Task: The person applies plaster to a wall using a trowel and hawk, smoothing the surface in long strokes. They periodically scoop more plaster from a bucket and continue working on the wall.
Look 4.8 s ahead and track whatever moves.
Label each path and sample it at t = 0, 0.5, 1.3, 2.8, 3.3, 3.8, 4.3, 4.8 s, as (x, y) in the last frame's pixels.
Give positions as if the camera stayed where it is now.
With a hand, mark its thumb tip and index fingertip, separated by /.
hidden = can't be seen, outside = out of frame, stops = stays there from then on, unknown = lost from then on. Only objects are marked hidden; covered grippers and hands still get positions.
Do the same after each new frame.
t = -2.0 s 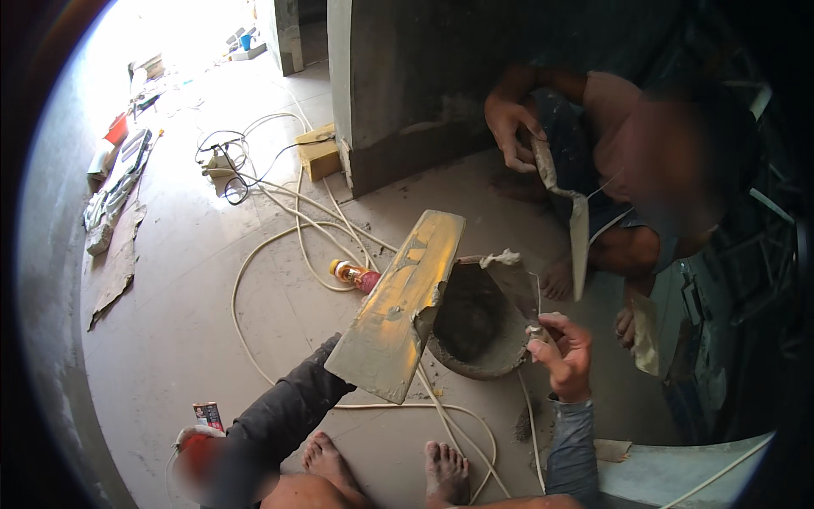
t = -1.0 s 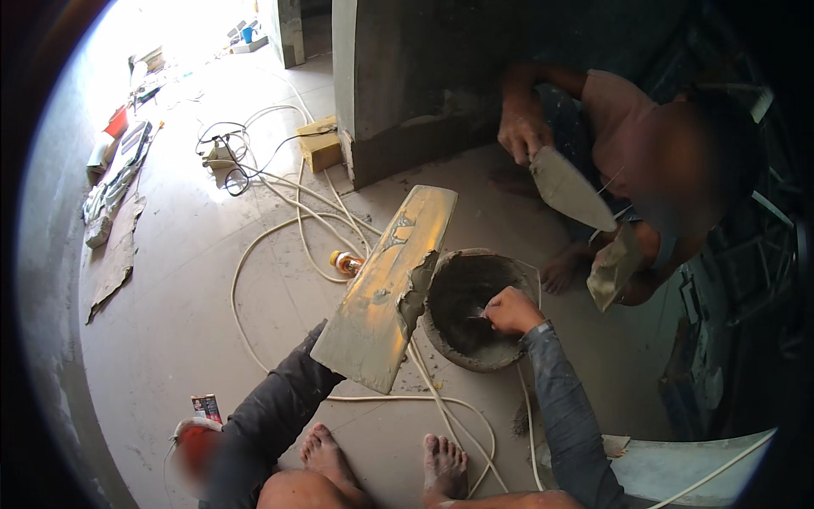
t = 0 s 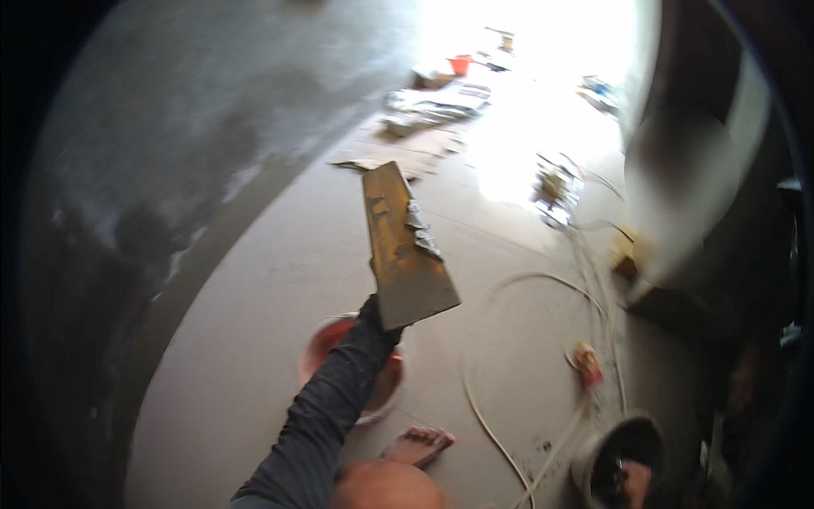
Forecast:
long yellow-handled plastering trowel: (404, 244) (599, 394) (610, 404) (611, 393) (614, 387) (611, 372) (608, 371) (612, 403)
putty knife with pale green handle: (618, 473) (635, 477) (622, 476) (641, 473) (628, 473) (611, 471) (620, 459) (654, 462)
left hand: (367, 231)/(401, 209) (587, 382)/(595, 386) (604, 397)/(613, 405) (611, 377)/(622, 388) (609, 378)/(622, 388) (606, 364)/(621, 375) (608, 357)/(623, 370) (613, 379)/(628, 394)
right hand: (623, 465)/(618, 465) (626, 498)/(624, 490) (605, 492)/(618, 485) (625, 500)/(635, 485) (612, 498)/(625, 485) (610, 476)/(607, 479) (618, 465)/(612, 465) (631, 487)/(645, 475)

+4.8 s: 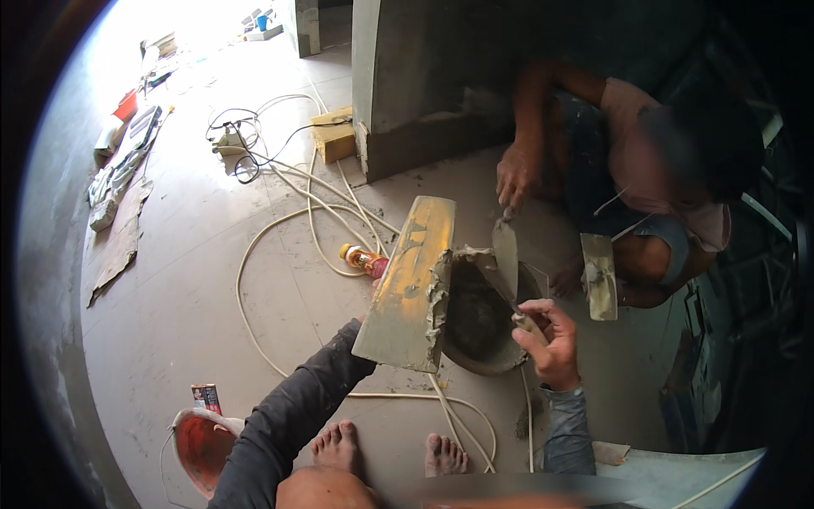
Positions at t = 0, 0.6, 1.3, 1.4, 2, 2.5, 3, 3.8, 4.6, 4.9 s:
long yellow-handled plastering trowel: (411, 282) (409, 288) (387, 284) (388, 288) (421, 306) (403, 304) (384, 285) (364, 318) (249, 331) (196, 358)
putty knife with pale green handle: (510, 303) (508, 287) (480, 321) (486, 327) (512, 322) stops
left hand: (383, 267)/(424, 258) (369, 270)/(415, 258) (360, 264)/(409, 255) (365, 272)/(412, 271) (397, 294)/(442, 308) (388, 282)/(435, 283) (364, 271)/(414, 264) (329, 314)/(392, 294) (257, 330)/(289, 319) (198, 357)/(231, 341)
right hand: (518, 332)/(522, 310) (521, 314)/(523, 300) (491, 320)/(492, 315) (493, 324)/(495, 318) (469, 339)/(468, 306) (520, 324)/(508, 315) (541, 292)/(543, 270) (494, 339)/(497, 310) (362, 201)/(381, 171) (343, 192)/(371, 169)

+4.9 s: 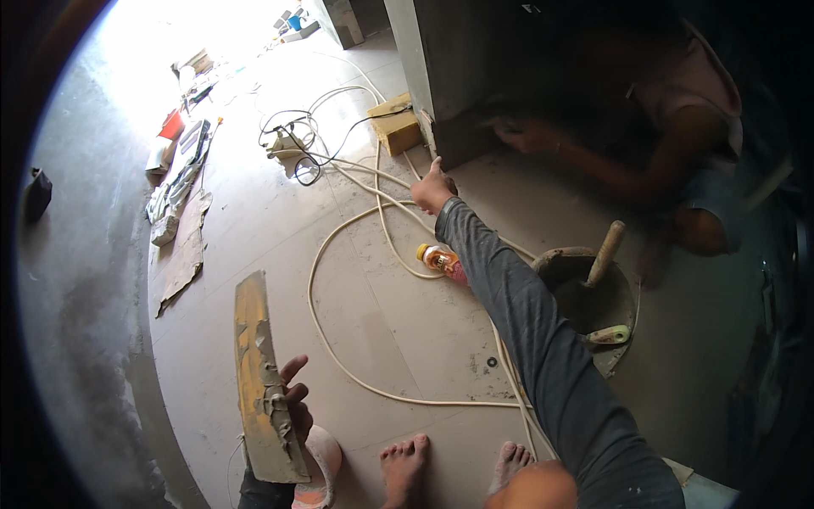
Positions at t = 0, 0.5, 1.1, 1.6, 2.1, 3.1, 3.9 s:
long yellow-handled plastering trowel: (263, 379) (266, 371) (327, 362) (331, 379) (325, 368) (313, 391) (294, 293)
left hand: (266, 379)/(301, 359) (265, 372)/(303, 351) (328, 358)/(370, 342) (319, 371)/(376, 358) (310, 361)/(367, 347) (279, 378)/(335, 358) (251, 302)/(319, 268)
right hand: (414, 185)/(442, 158) (410, 196)/(440, 171) (410, 365)/(397, 352) (422, 400)/(406, 392) (428, 375)/(418, 364) (411, 227)/(426, 198) (414, 332)/(408, 311)

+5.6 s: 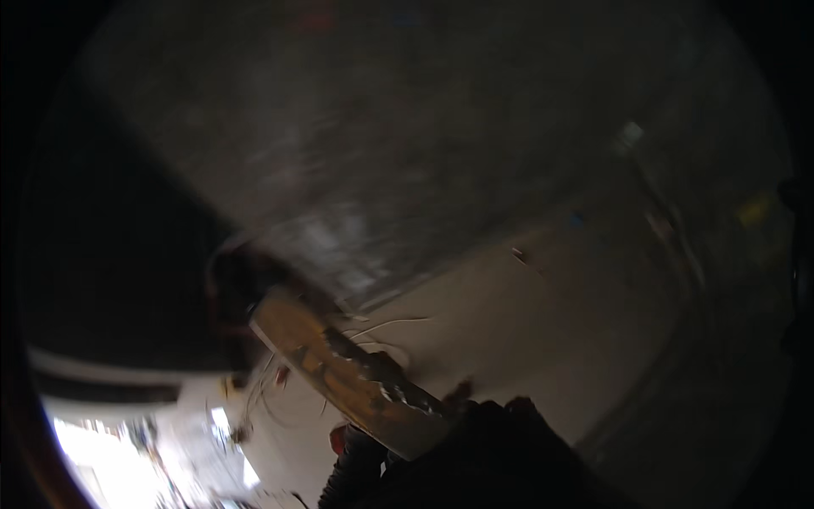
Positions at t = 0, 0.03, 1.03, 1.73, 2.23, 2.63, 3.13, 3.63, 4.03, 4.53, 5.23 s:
long yellow-handled plastering trowel: (350, 375) (358, 367) (579, 243) (639, 185) (644, 210) (609, 271) (585, 292) (594, 298) (595, 296) (593, 285) (592, 282)
left hand: (339, 381)/(370, 361) (346, 376)/(378, 358) (565, 269)/(579, 255) (638, 193)/(640, 186) (644, 217)/(645, 209) (609, 273)/(597, 255) (581, 288)/(572, 265) (584, 289)/(578, 265) stops
right hand: (498, 413)/(504, 408) (502, 416)/(507, 412) (599, 305)/(608, 298) (652, 299)/(653, 304) (641, 319)/(643, 324) (628, 345)/(628, 338) unknown

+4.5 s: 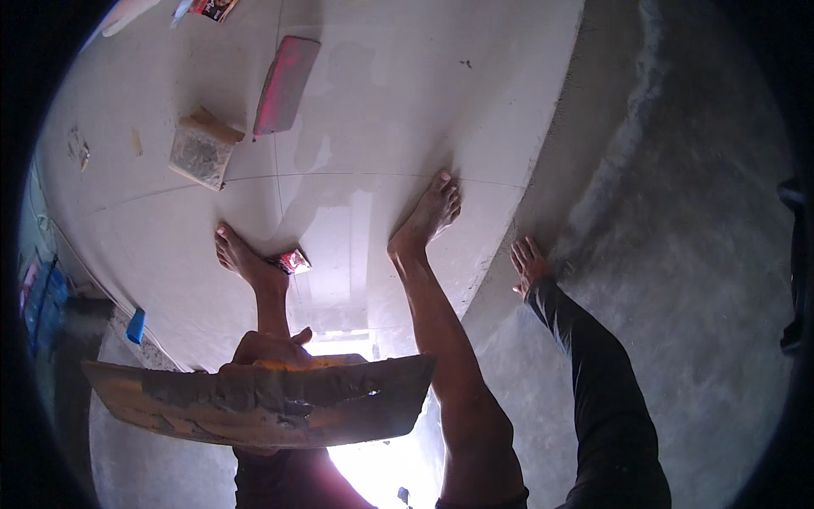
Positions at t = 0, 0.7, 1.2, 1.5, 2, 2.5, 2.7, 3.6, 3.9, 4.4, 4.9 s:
long yellow-handled plastering trowel: (265, 403) (255, 411) (228, 443) hidden hidden hidden hidden (586, 23) (539, 29) (532, 35) (536, 38)
left hand: (293, 243)/(221, 229) (294, 246)/(221, 232) (231, 352)/(191, 305) unknown
right hand: (516, 288)/(512, 251) (531, 255)/(534, 226) (507, 377)/(519, 352) (481, 457)/(497, 440) (357, 464)/(369, 453) outside unknown

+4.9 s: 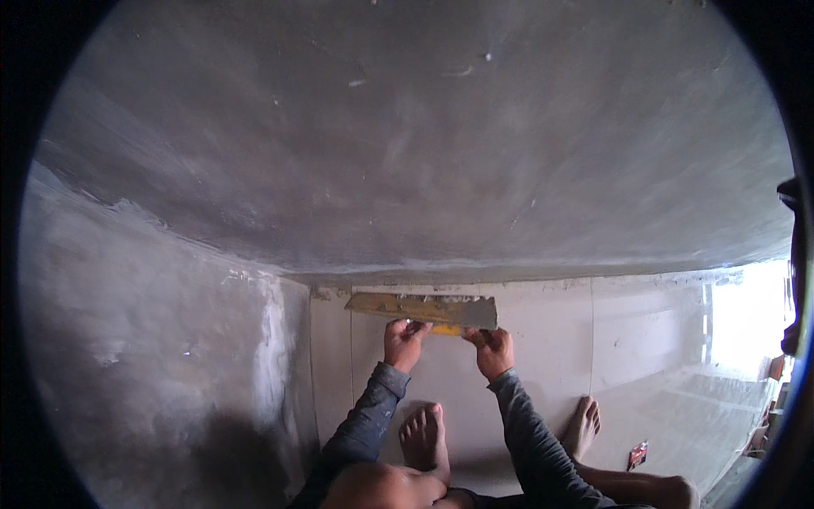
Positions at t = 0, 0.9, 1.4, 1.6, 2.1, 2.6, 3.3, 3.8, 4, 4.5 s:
long yellow-handled plastering trowel: (424, 309) (423, 292) (467, 301) (470, 293) (473, 302) (474, 288) (485, 308) (514, 289) (517, 283) (519, 291)
left hand: (427, 321)/(427, 322) (431, 311)/(430, 309) (475, 315)/(472, 318) (477, 303)/(474, 310) (477, 316)/(475, 316) (480, 299)/(480, 299) (494, 325)/(489, 324) (525, 299)/(521, 304) stops
right hand: (470, 330)/(470, 333) (482, 320)/(483, 320) (511, 319)/(512, 335) (514, 310)/(510, 316) (516, 322)/(519, 334) (520, 302)/(513, 305) (534, 329)/(529, 338) (558, 300)/(549, 304) stops

